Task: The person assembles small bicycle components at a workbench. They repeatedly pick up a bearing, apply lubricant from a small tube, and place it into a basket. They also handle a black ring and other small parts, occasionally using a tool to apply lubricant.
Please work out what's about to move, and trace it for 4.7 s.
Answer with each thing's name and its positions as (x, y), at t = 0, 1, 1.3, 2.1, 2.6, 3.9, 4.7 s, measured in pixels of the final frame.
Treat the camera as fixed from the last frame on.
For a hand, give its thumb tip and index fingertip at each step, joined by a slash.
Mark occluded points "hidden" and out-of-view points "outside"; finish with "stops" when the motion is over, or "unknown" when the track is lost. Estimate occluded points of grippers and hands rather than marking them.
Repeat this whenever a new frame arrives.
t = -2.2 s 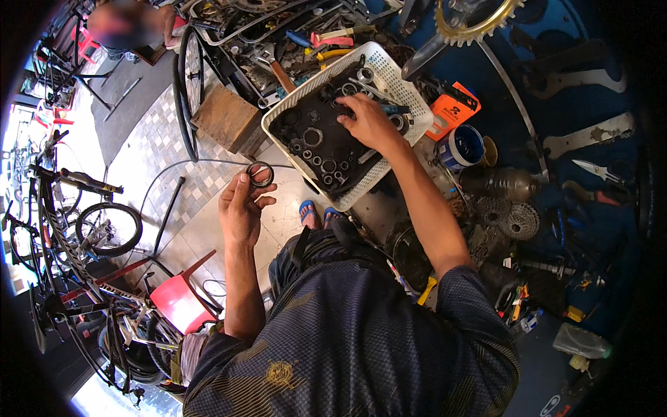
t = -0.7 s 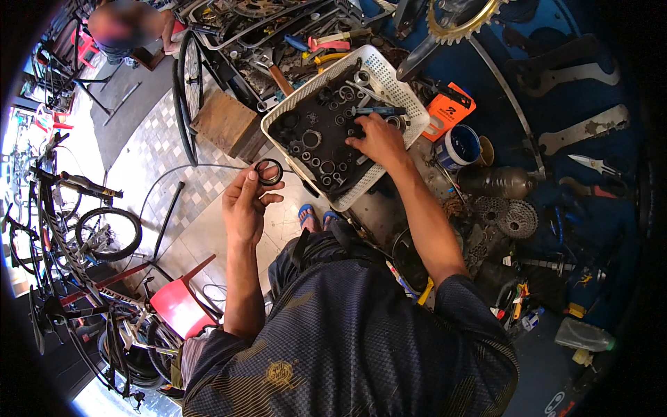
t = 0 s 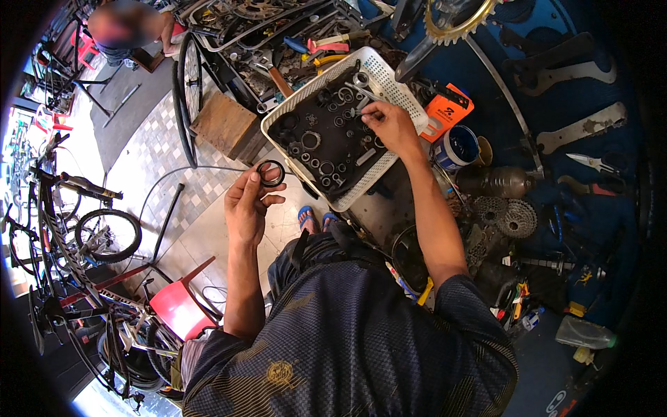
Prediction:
metal ring bearing: (270, 173) (305, 167) stops
thin black seal ring: (377, 115) (308, 164) stops
left hand: (253, 175)/(267, 165) (280, 164)/(301, 150) (282, 163)/(302, 150) (293, 170)/(301, 150) (293, 170)/(304, 154) (297, 169)/(301, 155) (294, 168)/(299, 157)
right hand: (365, 119)/(366, 113) (341, 179)/(323, 162) (333, 182)/(319, 165) (327, 187)/(321, 170) (331, 186)/(321, 170) (325, 177)/(315, 166) (322, 178)/(316, 169)

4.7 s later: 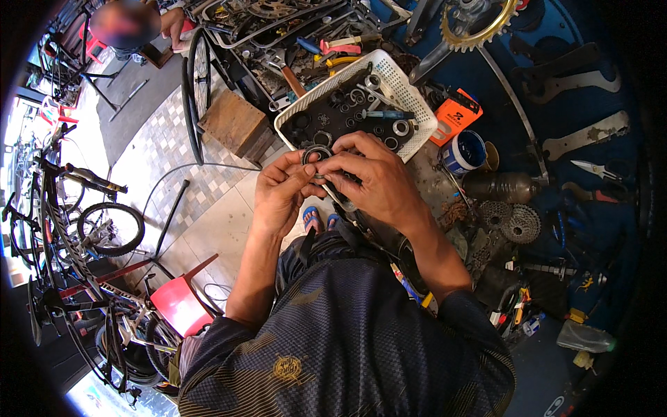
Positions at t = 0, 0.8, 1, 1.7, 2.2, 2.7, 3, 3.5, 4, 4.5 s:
metal ring bearing: (317, 162) (315, 149) (317, 150) (319, 149) (323, 144) (324, 143) (327, 144) (329, 143) (324, 140) (323, 142)
left hand: (307, 166)/(312, 155) (306, 152)/(312, 142) (309, 151)/(312, 143) (314, 144)/(315, 144) (315, 145)/(315, 138) (317, 150)/(315, 142) (319, 149)/(317, 141) (319, 148)/(319, 137) (314, 142)/(310, 125) (319, 144)/(316, 125)
right hand: (335, 177)/(330, 168) (326, 149)/(324, 125) (322, 149)/(319, 131) (320, 144)/(324, 134) (323, 139)/(327, 136) (320, 141)/(322, 137) (321, 141)/(323, 136) (324, 140)/(325, 134) (344, 136)/(337, 119) (346, 136)/(338, 124)

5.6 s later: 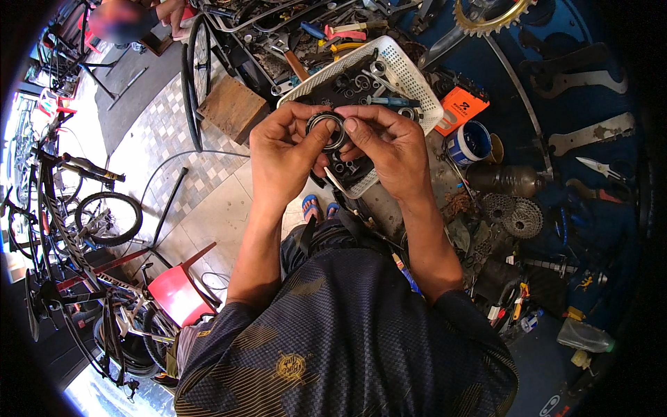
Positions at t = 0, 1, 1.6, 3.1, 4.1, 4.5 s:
left hand: (331, 121)/(328, 115) (331, 122)/(326, 119) (329, 127)/(326, 104) (324, 130)/(332, 115) (328, 131)/(334, 108) (314, 123)/(321, 100)
right hand: (350, 121)/(339, 112) (348, 138)/(341, 120) (352, 125)/(342, 128) (337, 128)/(336, 118) (336, 126)/(328, 124) (331, 125)/(318, 118)

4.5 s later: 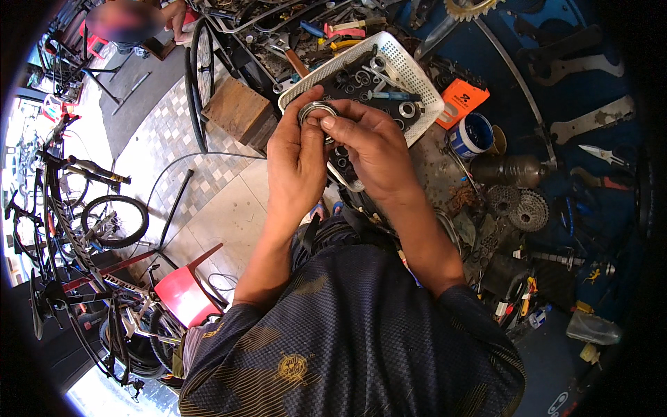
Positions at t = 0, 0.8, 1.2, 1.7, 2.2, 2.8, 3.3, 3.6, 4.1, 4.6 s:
metal ring bearing: (318, 119) (312, 125) (305, 127) (301, 129) stops
left hand: (313, 115)/(320, 93) (316, 111)/(321, 106) (311, 112)/(310, 108) (303, 114)/(304, 108) (295, 116)/(300, 104) (304, 118)/(308, 107) (298, 116)/(302, 105) (300, 117)/(303, 107) (298, 114)/(294, 107) (299, 112)/(301, 105)
right hand: (330, 116)/(317, 110) (338, 118)/(330, 113) (330, 125)/(327, 116) (322, 132)/(322, 118) (317, 136)/(319, 117) (323, 128)/(328, 116) (315, 126)/(318, 115) (316, 124)/(315, 111) stops

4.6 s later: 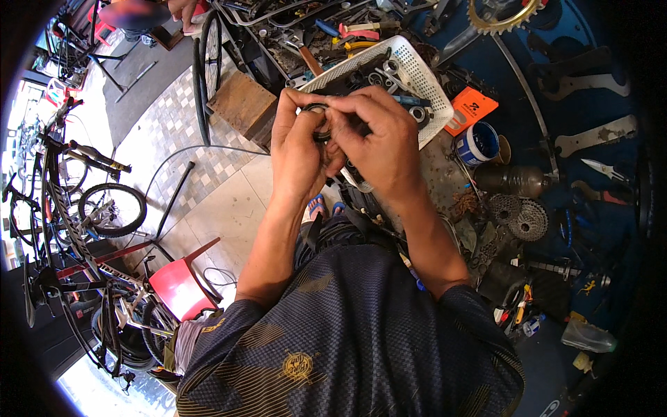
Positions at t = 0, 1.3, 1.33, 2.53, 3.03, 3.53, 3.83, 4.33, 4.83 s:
metal ring bearing: (317, 121) (342, 111) (343, 111) (344, 106) (348, 109) (337, 106) (338, 107) stops
left hand: (317, 109)/(320, 101) (324, 115)/(329, 112) (324, 115)/(330, 112) (334, 120)/(334, 107) (336, 123)/(333, 110) (322, 110)/(331, 108) (318, 110)/(334, 112) (320, 114)/(331, 110) (326, 119)/(329, 112)
right hand: (335, 118)/(336, 105) (355, 102)/(342, 105) (352, 102)/(340, 105) (342, 97)/(330, 98) (344, 102)/(332, 101) (334, 99)/(328, 101) (334, 102)/(329, 104) stops

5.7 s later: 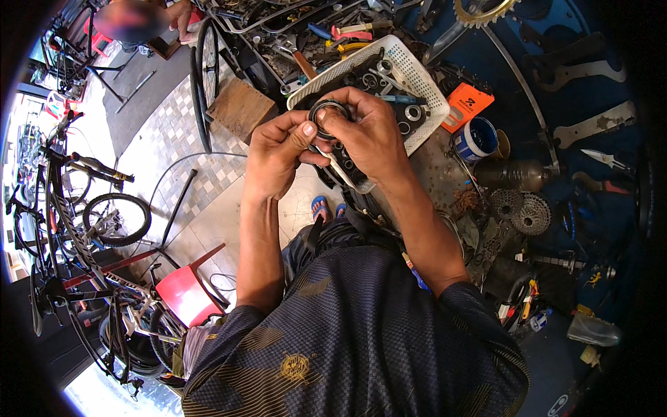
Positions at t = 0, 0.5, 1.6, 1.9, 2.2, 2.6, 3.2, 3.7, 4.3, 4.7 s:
right hand: (322, 113)/(322, 111) (322, 106)/(316, 107) (321, 104)/(314, 106) (318, 103)/(312, 106) (316, 110)/(313, 109) (314, 112)/(317, 112) (316, 111)/(313, 111) (314, 111)/(311, 112) (309, 117)/(313, 114) (309, 117)/(315, 111)

